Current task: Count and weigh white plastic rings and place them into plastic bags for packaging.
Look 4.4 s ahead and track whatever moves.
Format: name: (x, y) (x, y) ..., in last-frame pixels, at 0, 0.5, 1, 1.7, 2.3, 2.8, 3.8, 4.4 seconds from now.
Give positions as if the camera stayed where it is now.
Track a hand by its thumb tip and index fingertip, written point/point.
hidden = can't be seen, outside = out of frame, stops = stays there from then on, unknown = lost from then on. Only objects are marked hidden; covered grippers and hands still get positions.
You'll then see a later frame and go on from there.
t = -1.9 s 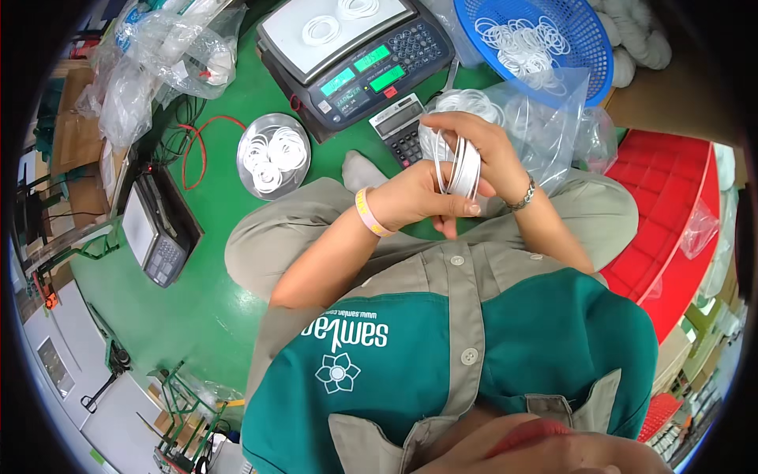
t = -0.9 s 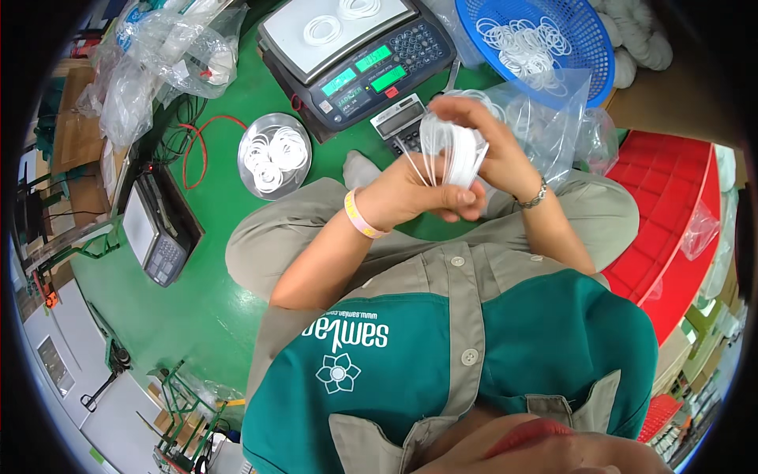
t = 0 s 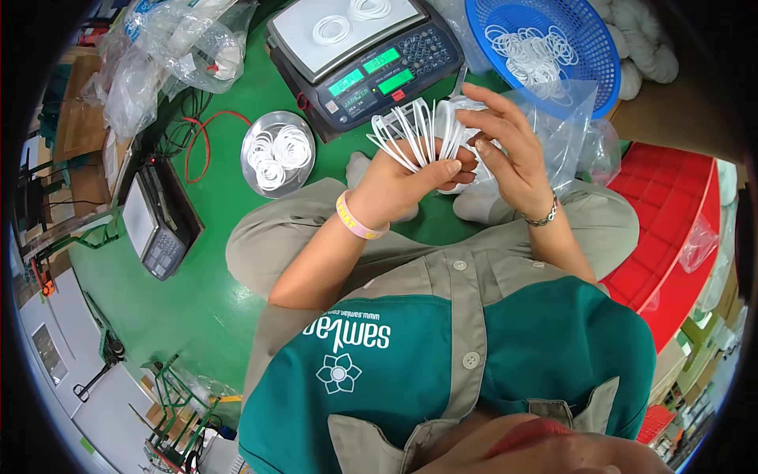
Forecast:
small bundle of white plastic rings: (420, 135) (412, 132) (418, 136) (423, 137) (426, 139) (428, 141) (435, 151) (435, 154)
left hand: (457, 163)/(467, 152) (450, 154)/(453, 146) (454, 158)/(460, 154) (457, 160)/(467, 160) (457, 160)/(471, 163) (457, 161)/(471, 165) (459, 174)/(476, 175) (457, 175)/(476, 176)
right hand: (482, 140)/(465, 113) (481, 141)/(467, 117) (489, 145)/(477, 115) (479, 160)/(469, 126) (484, 162)/(468, 124) (485, 164)/(463, 130) (477, 178)/(453, 132) (477, 178)/(450, 134)

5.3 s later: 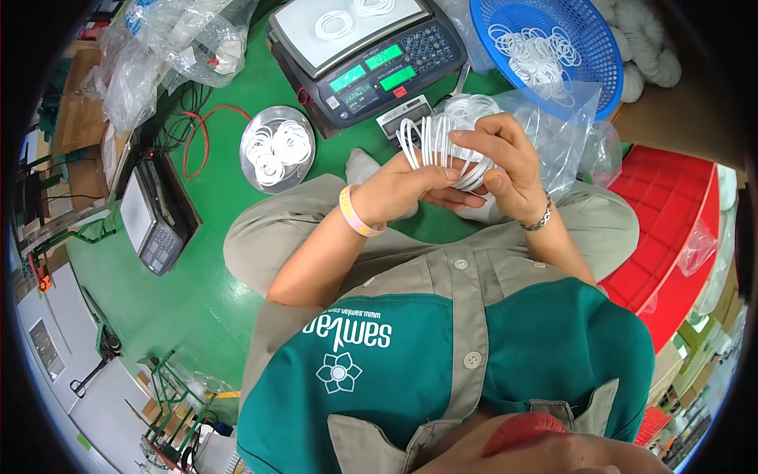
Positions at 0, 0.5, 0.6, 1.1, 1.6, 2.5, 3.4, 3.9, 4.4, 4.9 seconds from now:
small bundle of white plastic rings: (441, 149) (442, 152) (442, 152) (444, 156) (446, 159) (445, 171) (430, 197) (343, 6) (355, 3) hidden
left hand: (453, 171)/(473, 161) (455, 174)/(475, 169) (455, 174)/(475, 167) (457, 179)/(477, 176) (464, 184)/(481, 185) (466, 198)/(474, 194) (447, 253)/(453, 248) (311, 141)/(303, 113) (315, 142)/(313, 112) (313, 151)/(308, 118)
right hand: (483, 178)/(460, 135) (480, 180)/(460, 136) (480, 180)/(456, 137) (481, 180)/(458, 133) (478, 184)/(451, 139) (466, 198)/(439, 155) (449, 231)/(392, 162) outside outside (597, 72)/(599, 93)

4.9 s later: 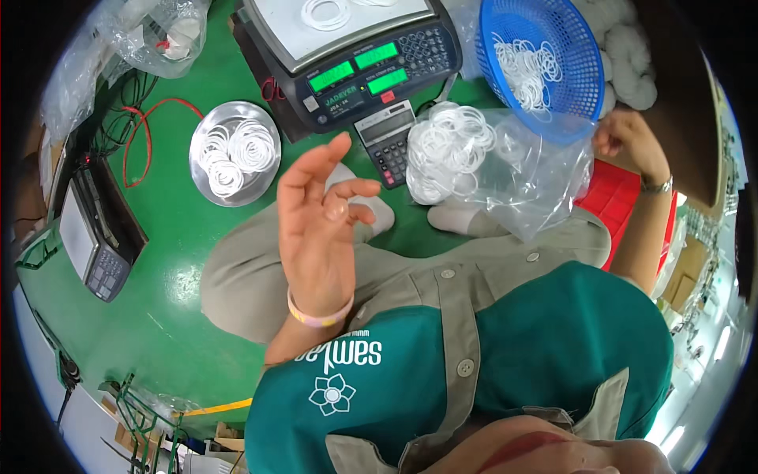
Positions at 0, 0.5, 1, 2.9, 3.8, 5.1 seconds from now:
thick bundle of white plastic rings: hidden hidden (469, 141) (587, 170) (465, 178) (442, 167)
left hand: (339, 201)/(323, 147) (372, 165)/(372, 138) (382, 167)/(387, 147) (482, 225)/(500, 207) (478, 206)/(474, 185) (465, 189)/(462, 183)
right hand: (605, 119)/(602, 138) (468, 142)/(471, 125) (469, 134)/(471, 120) (594, 171)/(602, 137) (493, 203)/(501, 156) (473, 188)/(468, 147)

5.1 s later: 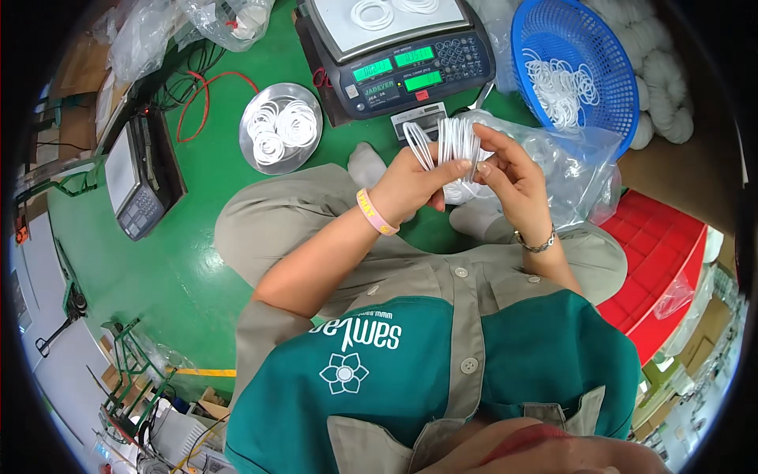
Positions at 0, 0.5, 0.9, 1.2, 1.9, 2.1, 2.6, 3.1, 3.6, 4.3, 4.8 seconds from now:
thick bundle of white plastic rings: (450, 146) (441, 141) (434, 146) (431, 147) (429, 140) (444, 142) (432, 138) (465, 151) (472, 174) (488, 174) (490, 170)
left hand: (469, 167)/(469, 165) (468, 171)/(470, 161) (468, 173)/(470, 160) (467, 171)/(468, 160) (461, 159)/(464, 155) (461, 160)/(465, 159) (458, 156)/(462, 152) (473, 185)/(474, 183) (486, 221)/(494, 214) (496, 219)/(494, 209) (489, 208)/(494, 205)
right hand: (478, 169)/(476, 130) (479, 164)/(472, 130) (478, 168)/(472, 130) (474, 169)/(471, 132) (470, 173)/(473, 133) (470, 173)/(473, 138) (463, 170)/(465, 158) (486, 174)/(488, 120) (475, 166)/(460, 140) (480, 157)/(469, 153) (481, 154)/(469, 153)

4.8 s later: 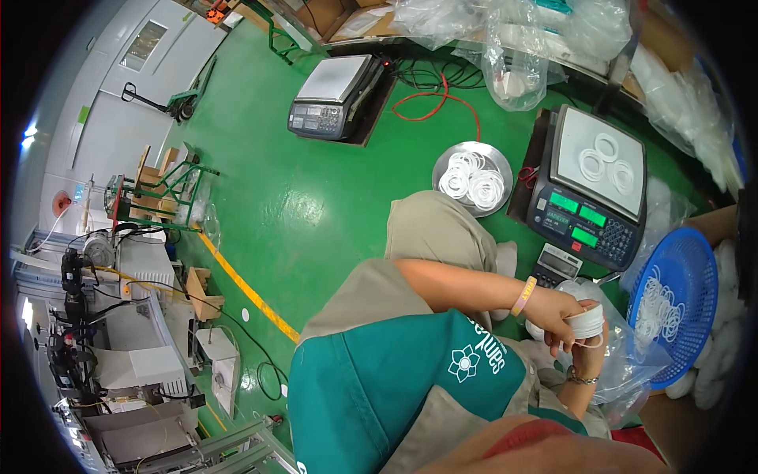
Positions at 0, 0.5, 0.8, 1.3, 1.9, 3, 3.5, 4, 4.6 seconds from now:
thick bundle of white plastic rings: (586, 324) (586, 286) (584, 292) (574, 288) (575, 287) (575, 291) (575, 294) stops
left hand: (570, 345)/(572, 347) (580, 320)/(581, 322) (578, 316)/(584, 314) (576, 318)/(584, 311) (578, 312)/(583, 308) (574, 319)/(580, 315) (574, 323)/(581, 317) stops
right hand: (588, 310)/(581, 305) (593, 315)/(611, 288) (604, 326)/(616, 305) (598, 324)/(599, 307) (597, 324)/(602, 312) (592, 327)/(599, 305) (595, 329)/(599, 305) (597, 330)/(596, 307) (594, 335)/(592, 306)

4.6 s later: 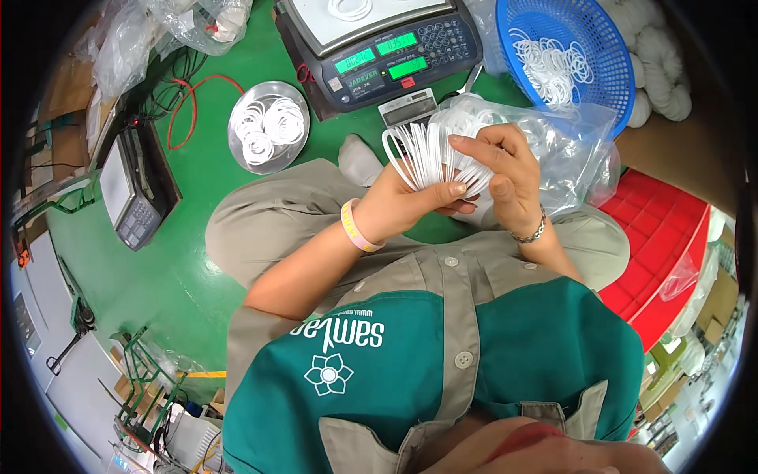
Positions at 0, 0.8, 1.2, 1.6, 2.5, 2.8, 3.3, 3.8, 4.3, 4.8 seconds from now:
left hand: (461, 185)/(467, 163) (458, 190)/(470, 176) (452, 186)/(469, 173) (447, 181)/(466, 165) (439, 173)/(467, 162) stops
right hand: (491, 181)/(463, 143) (492, 183)/(466, 138) (474, 187)/(448, 142) (483, 186)/(453, 143) (497, 187)/(461, 143) (499, 189)/(461, 144) (489, 190)/(457, 149) (496, 192)/(464, 144) (487, 188)/(457, 149) (482, 194)/(452, 150)

